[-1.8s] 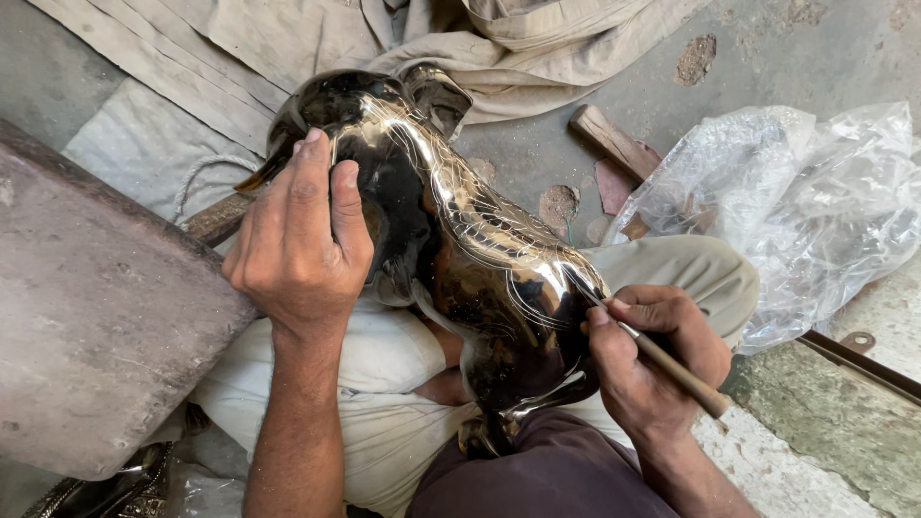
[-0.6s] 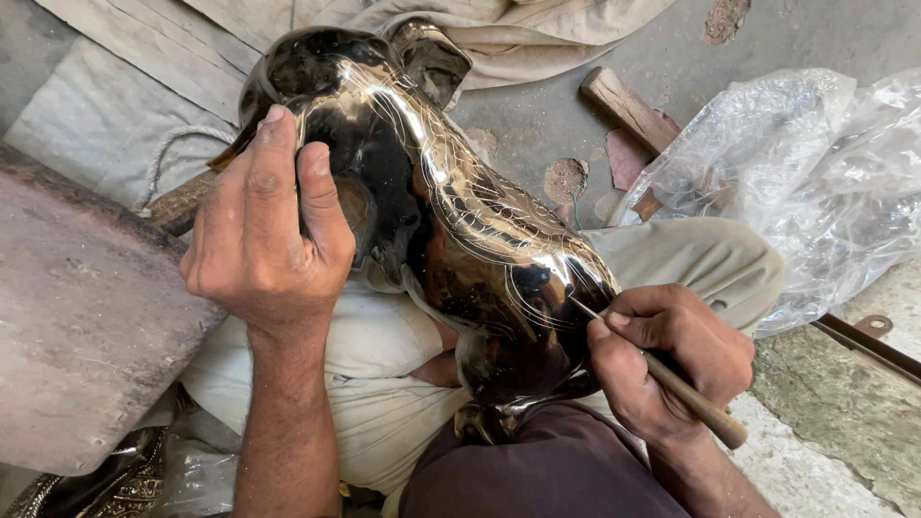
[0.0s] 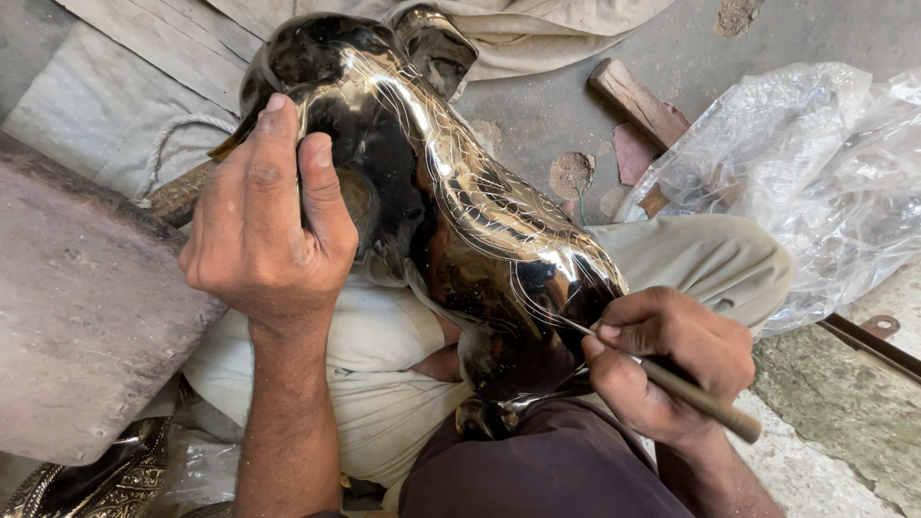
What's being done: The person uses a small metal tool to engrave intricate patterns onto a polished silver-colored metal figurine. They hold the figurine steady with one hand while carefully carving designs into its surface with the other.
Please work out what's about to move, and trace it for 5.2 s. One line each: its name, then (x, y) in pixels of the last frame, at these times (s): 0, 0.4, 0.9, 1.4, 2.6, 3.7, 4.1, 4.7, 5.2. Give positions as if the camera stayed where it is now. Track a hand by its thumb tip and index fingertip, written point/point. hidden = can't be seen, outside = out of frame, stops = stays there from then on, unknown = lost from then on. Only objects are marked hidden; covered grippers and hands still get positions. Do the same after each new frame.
polished partly engraved metal elephant figurine: (446, 219) (427, 225) (427, 214) (428, 211) (437, 215) (422, 210) (429, 210) (451, 280) (487, 355)
wooden-handled engraving tool: (662, 377) (663, 294) (659, 289) (664, 304) (666, 352) (662, 287) (679, 294) (715, 334) (671, 474)
left hand: (312, 142)/(281, 104) (299, 142)/(266, 101) (303, 135)/(267, 95) (306, 134)/(273, 95) (306, 139)/(275, 99) (287, 130)/(257, 89) (294, 128)/(266, 87) (336, 193)/(238, 103) (307, 244)/(290, 204)
right hand: (603, 330)/(623, 344) (595, 280)/(618, 275) (583, 271)/(613, 276) (588, 295)/(621, 300) (609, 297)/(636, 318) (590, 267)/(621, 271) (599, 285)/(631, 286) (685, 297)/(653, 279) (638, 456)/(626, 433)

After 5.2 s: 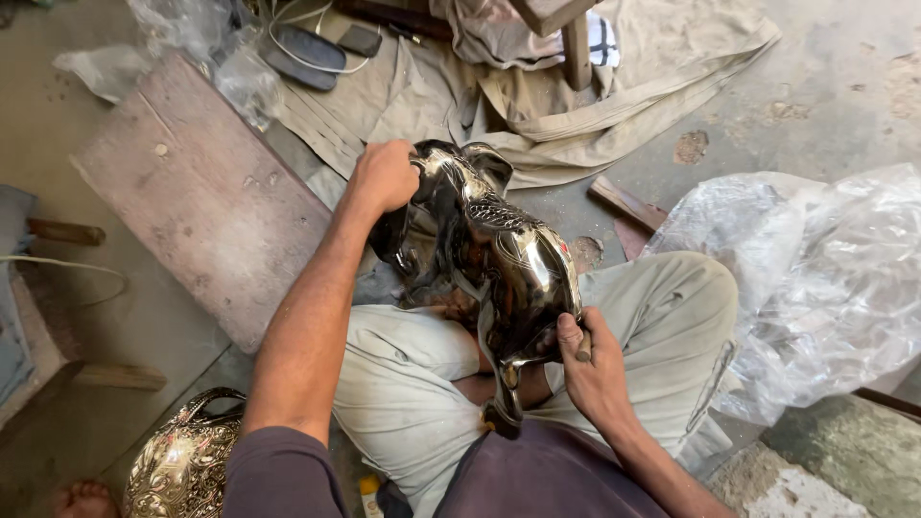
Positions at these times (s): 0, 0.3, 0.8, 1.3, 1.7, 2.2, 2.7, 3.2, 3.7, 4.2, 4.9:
polished partly engraved metal elephant figurine: (486, 248) (509, 263) (372, 369) (273, 392) (313, 345) (321, 307) (277, 360) (256, 354) (243, 330) (245, 340) (226, 350)
wooden-handled engraving tool: (583, 348) (713, 356) (386, 133) (9, 175) (147, 113) (208, 61) (149, 144) (265, 131) (332, 74) (469, 200) (373, 226)
left hand: (417, 164)/(415, 151) (374, 216)/(366, 198) (451, 484)/(459, 488) outside/(427, 488) (390, 479)/(381, 457) (384, 470)/(387, 423) (445, 502)/(423, 453) (370, 485)/(354, 507) (294, 513)/(320, 487) (215, 514)/(235, 514) (256, 479)/(247, 505)
right hand: (562, 317)/(558, 326) (705, 296)/(662, 314) (238, 105)/(419, 191) outside/(134, 228) (90, 140)/(197, 126) (152, 94)/(230, 77) (58, 169)/(148, 122) (181, 142)/(257, 122) (225, 64)/(330, 66) (402, 161)/(441, 173) (336, 223)/(333, 218)

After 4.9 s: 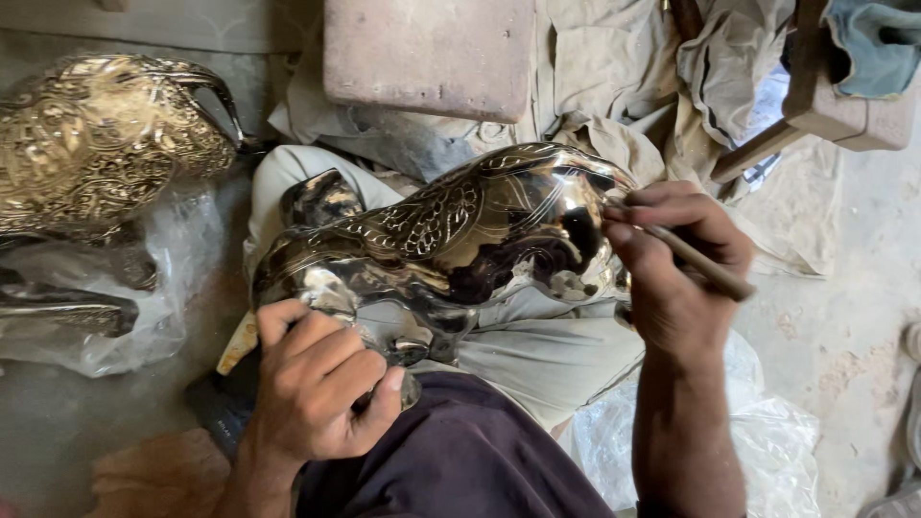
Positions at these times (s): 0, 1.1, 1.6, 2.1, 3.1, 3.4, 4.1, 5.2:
polished partly engraved metal elephant figurine: (439, 242) (437, 242) (439, 235) (441, 233) (441, 231) (448, 226) (445, 222) (466, 223)
wooden-handled engraving tool: (679, 249) (654, 228) (655, 221) (649, 228) (649, 257) (650, 265) (650, 294) (631, 333)
left hand: (403, 366)/(368, 382) (407, 371)/(377, 383) (408, 367)/(379, 376) (407, 368)/(380, 373) (418, 361)/(389, 369) (415, 357)/(389, 367) (417, 353)/(385, 365) (408, 306)/(362, 323)
right hand: (637, 223)/(641, 220) (618, 212)/(630, 202) (611, 198)/(619, 203) (605, 207)/(616, 215) (592, 240)/(606, 249) (594, 243)/(606, 253) (596, 271)/(612, 271) (597, 290)/(612, 301)

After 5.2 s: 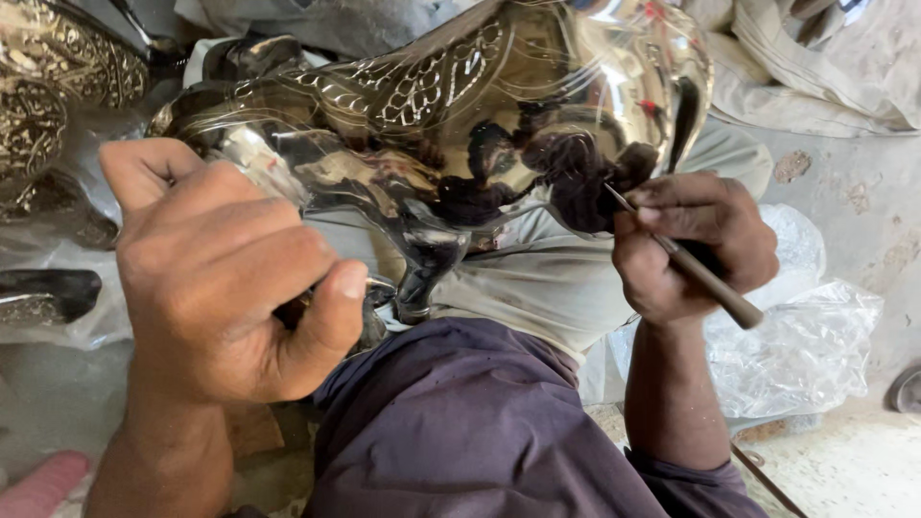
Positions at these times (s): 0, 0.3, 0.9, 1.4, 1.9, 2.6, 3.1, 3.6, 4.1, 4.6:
polished partly engraved metal elephant figurine: (432, 127) (413, 123) (421, 110) (415, 110) (414, 110) (437, 101) (425, 84) (420, 87) (425, 89) (429, 87)
wooden-handled engraving tool: (682, 256) (674, 253) (667, 259) (652, 267) (638, 274) (788, 90) (745, 50) (752, 50) (772, 60) (799, 61)
left hand: (362, 256)/(310, 283) (364, 258)/(301, 292) (371, 248)/(310, 280) (374, 250)/(312, 287) (378, 250)/(314, 287) (357, 250)/(303, 278) (347, 243)/(304, 271) (351, 230)/(309, 263) (354, 232)/(313, 260) (358, 233)/(310, 259)
right hand: (634, 202)/(655, 215) (628, 198)/(651, 213) (619, 198)/(644, 221) (616, 212)/(635, 228) (606, 218)/(620, 234) (700, 84)/(702, 80) (663, 30)/(676, 40) (663, 48)/(680, 45) (679, 89)/(698, 71) (699, 100)/(728, 89)

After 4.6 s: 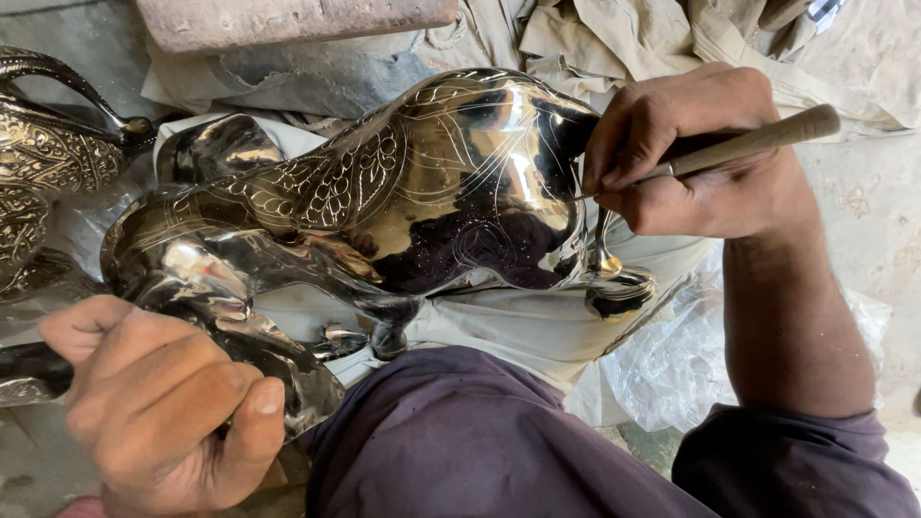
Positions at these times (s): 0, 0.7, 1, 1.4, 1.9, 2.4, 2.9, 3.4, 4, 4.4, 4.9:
polished partly engraved metal elephant figurine: (353, 209) (391, 229) (388, 224) (387, 225) (388, 227) (395, 229) (393, 225) (392, 223) (379, 227) stops
wooden-handled engraving tool: (702, 158) (691, 244) (684, 229) (684, 239) (675, 274) (624, 335) (624, 319) (621, 317) (611, 330) (594, 339) (572, 346)
left hand: (289, 370)/(253, 391) (287, 383)/(261, 400) (287, 381)/(254, 403) (281, 376)/(246, 409) (284, 378)/(247, 414) (292, 379)/(248, 420) (301, 384)/(260, 418) (305, 381)/(260, 418) (302, 381)/(259, 416) (298, 382)/(261, 414) (293, 386)/(259, 412)
right hand: (614, 195)/(641, 185) (623, 232)/(641, 227) (620, 216)/(640, 218) (622, 223)/(643, 227) (611, 257)/(627, 264) (595, 293)/(610, 296) (598, 280)/(619, 288) (597, 277)/(613, 284) (579, 282)/(598, 295) (562, 280)/(581, 297) (544, 290)/(568, 309)

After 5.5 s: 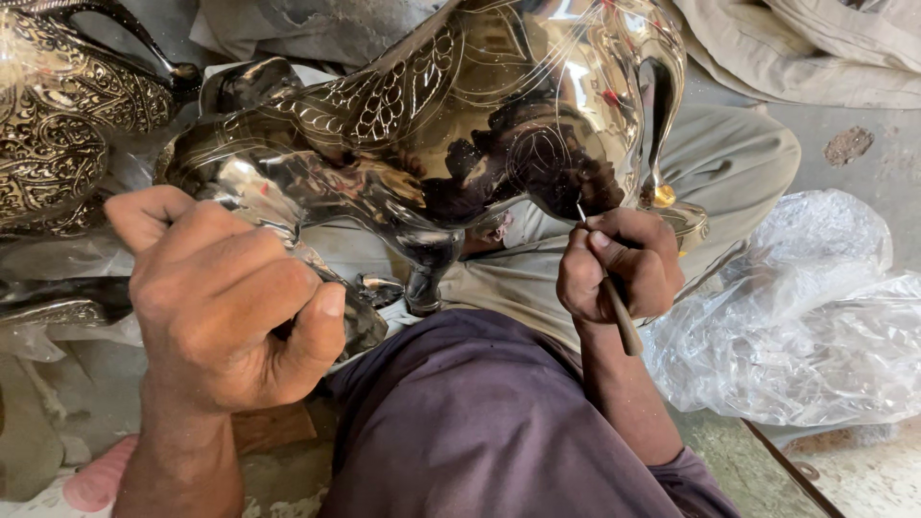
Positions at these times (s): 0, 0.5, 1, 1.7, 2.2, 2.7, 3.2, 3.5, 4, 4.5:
polished partly engraved metal elephant figurine: (403, 137) (408, 138) (409, 141) (415, 145) (414, 144) (408, 130) (372, 131) (361, 126) (357, 132) (363, 134)
wooden-handled engraving tool: (609, 283) (604, 288) (586, 284) (573, 283) (567, 280) (695, 232) (714, 97) (708, 68) (709, 82) (709, 88)
left hand: (347, 276)/(295, 310) (345, 266)/(302, 298) (353, 274)/(305, 303) (353, 279)/(305, 307) (354, 277)/(303, 303) (343, 280)/(296, 313) (332, 288)/(278, 317) stops
right hand: (592, 227)/(606, 247) (586, 231)/(605, 249) (573, 229)/(591, 246) (556, 231)/(579, 250) (553, 226)/(568, 246) (635, 185)/(654, 188) (641, 48)/(658, 57) (639, 37)/(650, 48) (638, 54)/(646, 64) (633, 70)/(639, 76)

